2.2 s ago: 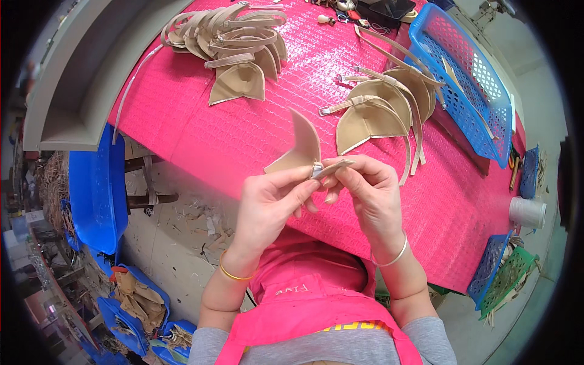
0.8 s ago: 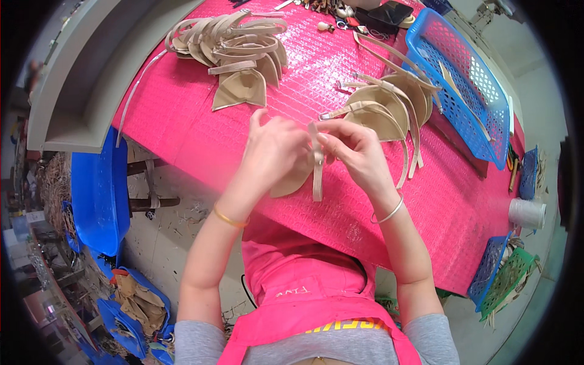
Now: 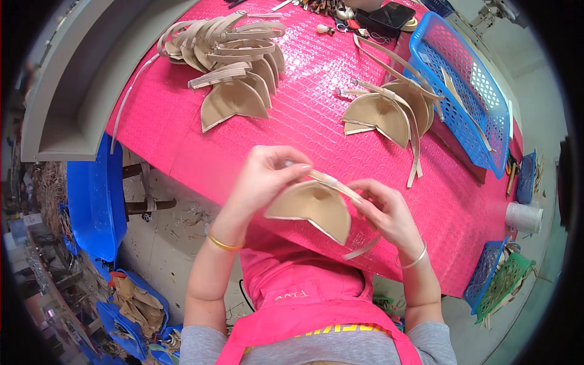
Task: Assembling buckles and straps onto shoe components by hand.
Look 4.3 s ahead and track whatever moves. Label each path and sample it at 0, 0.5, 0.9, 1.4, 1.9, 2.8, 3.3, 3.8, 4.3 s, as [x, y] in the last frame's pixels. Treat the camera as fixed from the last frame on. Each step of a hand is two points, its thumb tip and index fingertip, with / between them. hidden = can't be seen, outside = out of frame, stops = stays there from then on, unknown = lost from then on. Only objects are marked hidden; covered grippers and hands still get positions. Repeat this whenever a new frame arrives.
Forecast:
beige heel piece with buckle strap: [312, 205] [291, 206] [291, 211] [288, 204] [295, 215] [289, 218] [292, 218] [306, 207] [296, 189]
left hand: [308, 173]/[311, 163] [286, 167]/[292, 167] [292, 172]/[301, 167] [284, 170]/[294, 164] [285, 182]/[288, 170] [288, 174]/[298, 167] [297, 176]/[299, 163] [308, 201]/[304, 200] [318, 191]/[336, 188]
right hand: [356, 201]/[348, 190] [339, 227]/[330, 220] [305, 174]/[297, 175] [299, 184]/[295, 185] [298, 188]/[294, 181] [303, 186]/[298, 189] [311, 189]/[297, 194] [316, 203]/[310, 199] [336, 231]/[327, 220]

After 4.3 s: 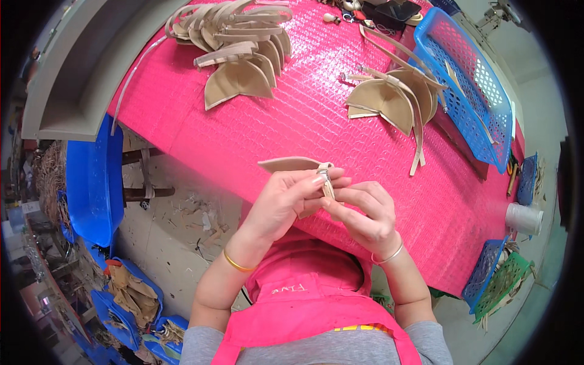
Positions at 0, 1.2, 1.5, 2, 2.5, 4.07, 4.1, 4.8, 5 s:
beige heel piece with buckle strap: [297, 168] [288, 173] [270, 174] [265, 177] [256, 171] [224, 97] stops
beige heel piece with buckle strap: [381, 100] [381, 100] [381, 100] [381, 100] [381, 100] [315, 182] [308, 180] [294, 180] [289, 180]
left hand: [319, 171]/[337, 169] [314, 190]/[324, 198] [303, 188]/[309, 178] [296, 186]/[297, 174] [289, 183]/[289, 172] [306, 159]/[308, 158] [294, 159]/[296, 159] [280, 142]/[284, 133] [273, 139]/[280, 132]
right hand: [336, 215]/[328, 201] [330, 171]/[326, 168] [318, 189]/[309, 183] [311, 171]/[312, 179] [291, 176]/[282, 163] [375, 189]/[370, 177] [379, 194]/[371, 183] [306, 159]/[299, 162] [300, 156]/[296, 158]

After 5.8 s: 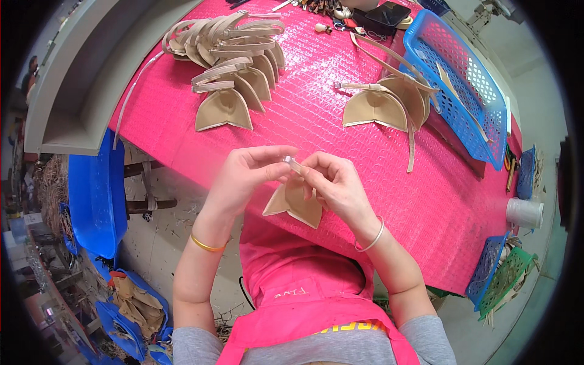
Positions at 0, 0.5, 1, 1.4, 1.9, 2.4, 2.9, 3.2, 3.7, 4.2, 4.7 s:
beige heel piece with buckle strap: [296, 201] [292, 201] [302, 200] [314, 170] [327, 167] [320, 167] [325, 174] [318, 168] [309, 154] [304, 166] [309, 169]
left hand: [283, 163]/[290, 151] [289, 170]/[294, 154] [302, 172]/[308, 159] [329, 183]/[338, 171] [351, 177]/[362, 172] [340, 175]/[353, 168] [349, 188]/[358, 179] [345, 194]/[351, 173] [335, 179]/[341, 158] [335, 182]/[338, 170] [317, 200]/[324, 182]
right hand: [305, 172]/[299, 177] [299, 166]/[288, 171] [310, 176]/[300, 178] [352, 180]/[345, 164] [356, 209]/[354, 198] [352, 217]/[349, 208] [354, 196]/[356, 187] [359, 171]/[353, 172] [351, 186]/[356, 192] [350, 180]/[351, 185] [335, 150]/[329, 153]

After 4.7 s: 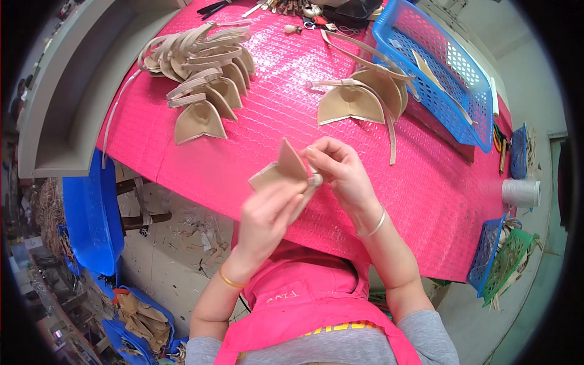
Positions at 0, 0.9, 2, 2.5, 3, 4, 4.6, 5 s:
beige heel piece with buckle strap: [285, 172] [209, 121] stops
beige heel piece with buckle strap: [350, 104] [336, 177] [280, 202] [279, 197] [281, 200] [291, 167] [279, 161] [277, 168]
left hand: [296, 202]/[300, 183] [262, 149]/[239, 115] [276, 166]/[283, 158] [276, 168]/[280, 157] [282, 168]/[285, 154] [317, 176]/[330, 173] [310, 175]/[319, 170] [311, 197]/[314, 180]
right hand: [309, 150]/[304, 154] [353, 166]/[358, 152] [291, 171]/[287, 181] [289, 178]/[287, 190] [289, 165]/[278, 169] [336, 196]/[330, 184] [321, 220]/[315, 211] [323, 165]/[320, 167]

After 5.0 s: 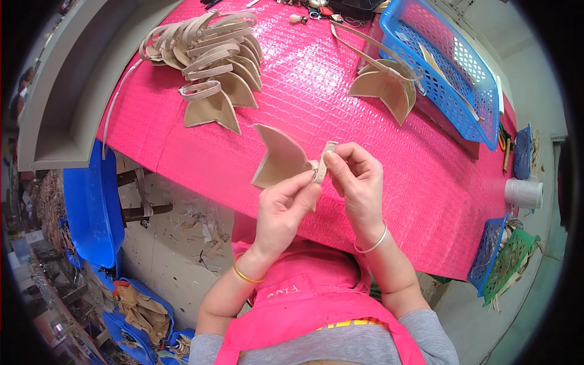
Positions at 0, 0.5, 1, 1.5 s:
beige heel piece with buckle strap: [281, 158] [285, 153] [268, 155] [285, 160]
left hand: [316, 188]/[319, 171] [310, 180]/[318, 159] [308, 176]/[307, 165] [312, 188]/[312, 180]
right hand: [329, 156]/[326, 157] [327, 177]/[332, 187] [322, 167]/[326, 178] [312, 139]/[308, 138]

